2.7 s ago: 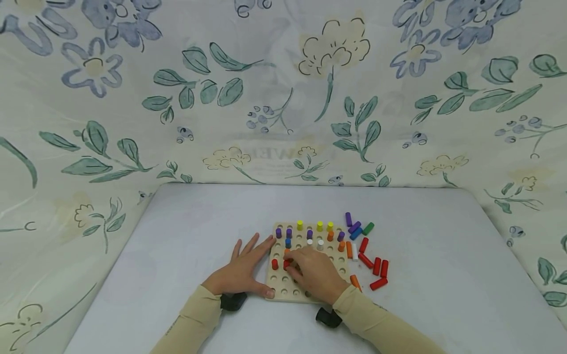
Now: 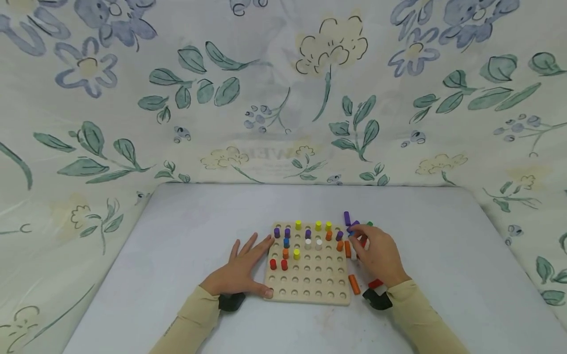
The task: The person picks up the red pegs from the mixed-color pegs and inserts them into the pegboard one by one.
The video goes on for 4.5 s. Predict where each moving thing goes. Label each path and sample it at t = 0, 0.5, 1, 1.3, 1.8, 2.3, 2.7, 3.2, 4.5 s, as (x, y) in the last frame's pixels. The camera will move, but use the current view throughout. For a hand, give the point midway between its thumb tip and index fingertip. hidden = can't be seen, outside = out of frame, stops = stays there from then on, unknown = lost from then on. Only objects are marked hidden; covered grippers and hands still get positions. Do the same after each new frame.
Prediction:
red peg: (362, 246) (362, 246) (362, 246) (362, 246) (362, 246) (363, 241) (363, 241) (363, 240) (363, 233)
right hand: (334, 234) (343, 230) (345, 231) (344, 234) (344, 235) (344, 239) (345, 240) (344, 239) (344, 231)

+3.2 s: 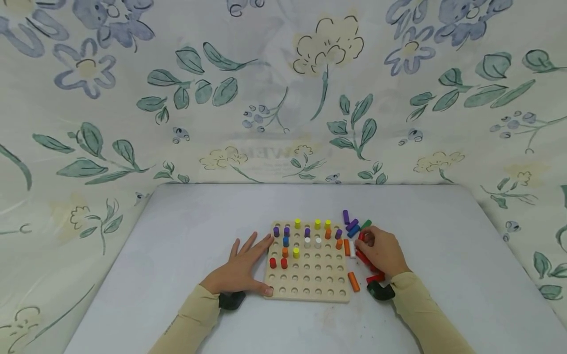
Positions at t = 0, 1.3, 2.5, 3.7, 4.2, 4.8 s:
red peg: (361, 238) (362, 230) (336, 241) (313, 250) (310, 252) (304, 256)
right hand: (343, 237) (343, 230) (317, 242) (294, 252) (291, 253) (285, 257)

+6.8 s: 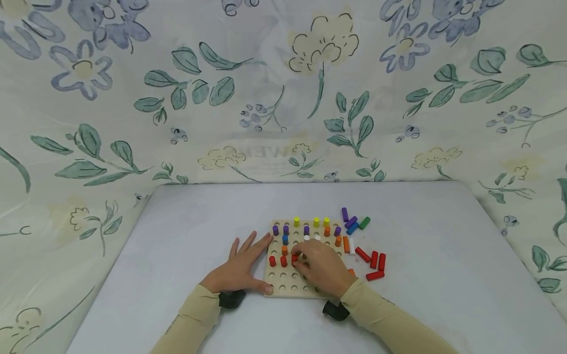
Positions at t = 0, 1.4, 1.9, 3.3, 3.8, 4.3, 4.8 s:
right hand: (278, 258) (277, 259) (279, 259) (307, 250) (320, 248) (331, 245) (338, 243)

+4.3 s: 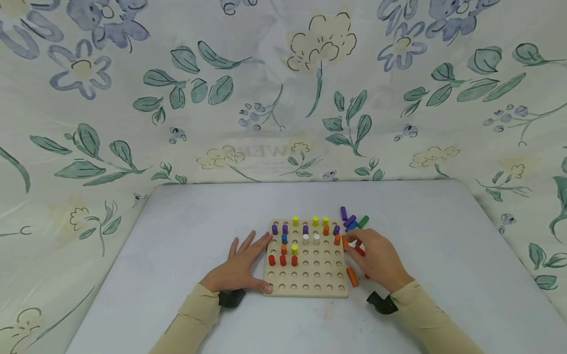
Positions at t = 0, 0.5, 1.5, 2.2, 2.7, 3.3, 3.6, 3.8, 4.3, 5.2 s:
right hand: (330, 243) (337, 242) (341, 245) (341, 248) (340, 250) (341, 250) (340, 249) (340, 247) (339, 246) (335, 244)

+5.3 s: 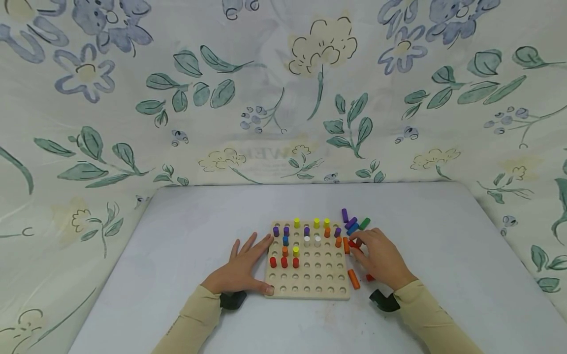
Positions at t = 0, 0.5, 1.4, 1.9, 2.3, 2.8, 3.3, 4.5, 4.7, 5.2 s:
red peg: (353, 245) (349, 244) (340, 245) (335, 246) (331, 247) (326, 250) (322, 251) (314, 256) (313, 256) (310, 260)
right hand: (335, 246) (330, 244) (322, 245) (316, 247) (312, 249) (308, 251) (303, 252) (296, 258) stops

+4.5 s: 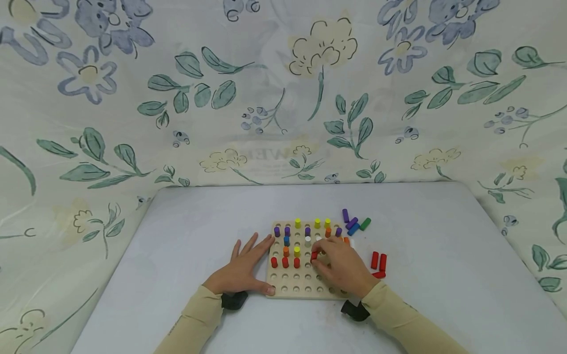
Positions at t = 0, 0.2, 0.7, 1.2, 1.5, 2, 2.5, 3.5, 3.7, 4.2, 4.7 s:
right hand: (297, 258) (295, 259) (294, 260) (293, 261) (293, 262) (292, 262) (294, 262) (313, 256) (317, 255) (326, 253) (335, 251)

